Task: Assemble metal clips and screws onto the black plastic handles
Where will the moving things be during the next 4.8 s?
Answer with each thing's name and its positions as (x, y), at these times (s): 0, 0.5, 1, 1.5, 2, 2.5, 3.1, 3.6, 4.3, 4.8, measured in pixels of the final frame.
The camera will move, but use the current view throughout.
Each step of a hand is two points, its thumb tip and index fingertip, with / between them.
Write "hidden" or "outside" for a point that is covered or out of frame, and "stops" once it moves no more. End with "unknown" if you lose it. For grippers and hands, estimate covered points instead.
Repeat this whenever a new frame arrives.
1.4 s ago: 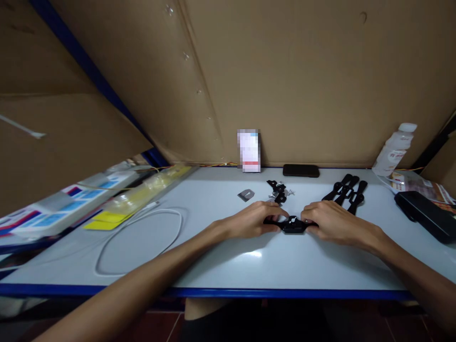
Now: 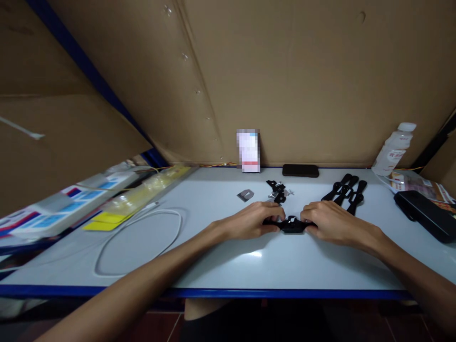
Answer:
black plastic handle with fitted clip: (293, 226) (292, 226) (293, 227) (293, 227) (292, 226) (292, 226) (287, 227) (281, 227) (284, 224) (210, 192)
left hand: (277, 227)/(280, 226) (276, 227)/(287, 219) (277, 227)/(287, 221) (277, 227)/(288, 220) (276, 227)/(282, 223) (276, 226)/(280, 226) (277, 227)/(288, 218) (277, 228)/(286, 221) (277, 224)/(277, 226) (208, 195)/(210, 197)
right hand: (312, 225)/(310, 231) (312, 224)/(298, 224) (313, 225)/(304, 229) (313, 225)/(302, 230) (313, 225)/(304, 230) (312, 224)/(303, 230) (291, 219)/(295, 218) (292, 215)/(291, 220) (303, 194)/(312, 208) (305, 189)/(315, 204)

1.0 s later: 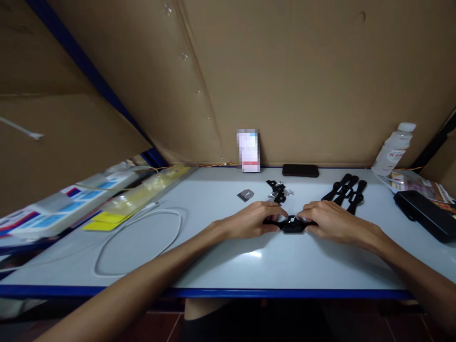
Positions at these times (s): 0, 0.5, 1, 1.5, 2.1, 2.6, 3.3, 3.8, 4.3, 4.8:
black plastic handle with fitted clip: (293, 226) (293, 226) (292, 226) (292, 225) (287, 226) (281, 226) (285, 223) (211, 192) (214, 188) (217, 188)
left hand: (277, 227)/(287, 221) (277, 227)/(288, 219) (276, 227)/(282, 223) (276, 226)/(280, 225) (277, 227)/(288, 218) (277, 228)/(286, 220) (277, 224)/(277, 226) (208, 195)/(210, 196) (211, 185)/(199, 191) (223, 173)/(220, 179)
right hand: (313, 225)/(304, 229) (313, 225)/(302, 229) (313, 224)/(304, 230) (312, 224)/(303, 229) (292, 218)/(295, 217) (292, 215)/(291, 220) (303, 194)/(312, 207) (305, 189)/(315, 204) (346, 168)/(348, 176) (355, 191)/(360, 196)

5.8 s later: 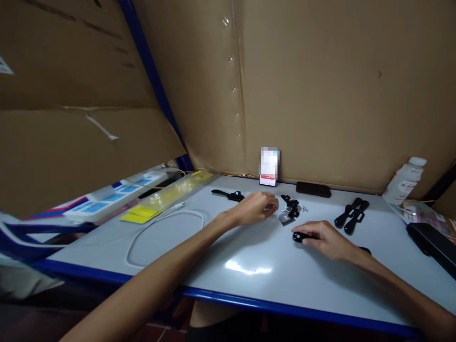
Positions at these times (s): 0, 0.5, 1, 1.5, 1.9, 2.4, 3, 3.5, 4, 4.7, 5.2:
black plastic handle: (329, 244) (306, 250) (305, 251) (301, 244) stops
square metal plate: (285, 219) (294, 221) (301, 223) (309, 224) (307, 229) (303, 236) (302, 239) stops
small black clip: hidden hidden (316, 212) (316, 212) (316, 212) (316, 212) (316, 212) (316, 212) (316, 212) (318, 219) (308, 224)
left hand: (271, 208)/(274, 213) (286, 226)/(282, 229) (290, 255)/(290, 249) (283, 243)/(281, 241) (286, 242)/(285, 242) (285, 241)/(287, 243) (284, 241)/(283, 242) stops
right hand: (301, 241)/(288, 233) (294, 235)/(283, 224) (298, 230)/(285, 222) (312, 230)/(306, 219) (310, 233)/(307, 223) (304, 232)/(307, 232) (305, 234)/(306, 237) (307, 237)/(307, 239) (308, 227)/(309, 232) (317, 220)/(316, 221) (315, 227)/(307, 220)

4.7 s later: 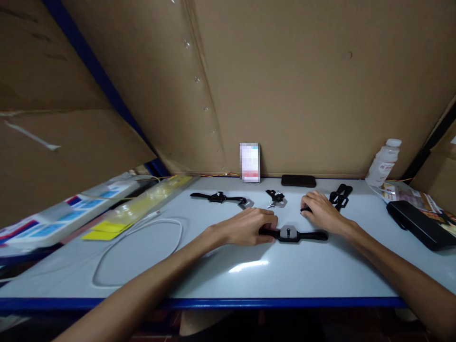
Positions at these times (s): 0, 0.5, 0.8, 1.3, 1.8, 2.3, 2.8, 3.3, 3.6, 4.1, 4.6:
small black clip: (304, 209) (293, 216) (290, 228) (286, 230) stops
small silver screw: (310, 202) (310, 202) (310, 202) (310, 202) (310, 201) (310, 200) (305, 197) hidden hidden hidden (289, 227)
right hand: (304, 211)/(302, 212) (300, 218)/(291, 212) (292, 221)/(291, 223) (288, 219)/(284, 226) (302, 204)/(297, 205) (315, 203)/(306, 197) (310, 200)/(300, 199) (301, 226)/(287, 234) (301, 226)/(288, 233) (292, 227)/(285, 236) (289, 224)/(289, 227)

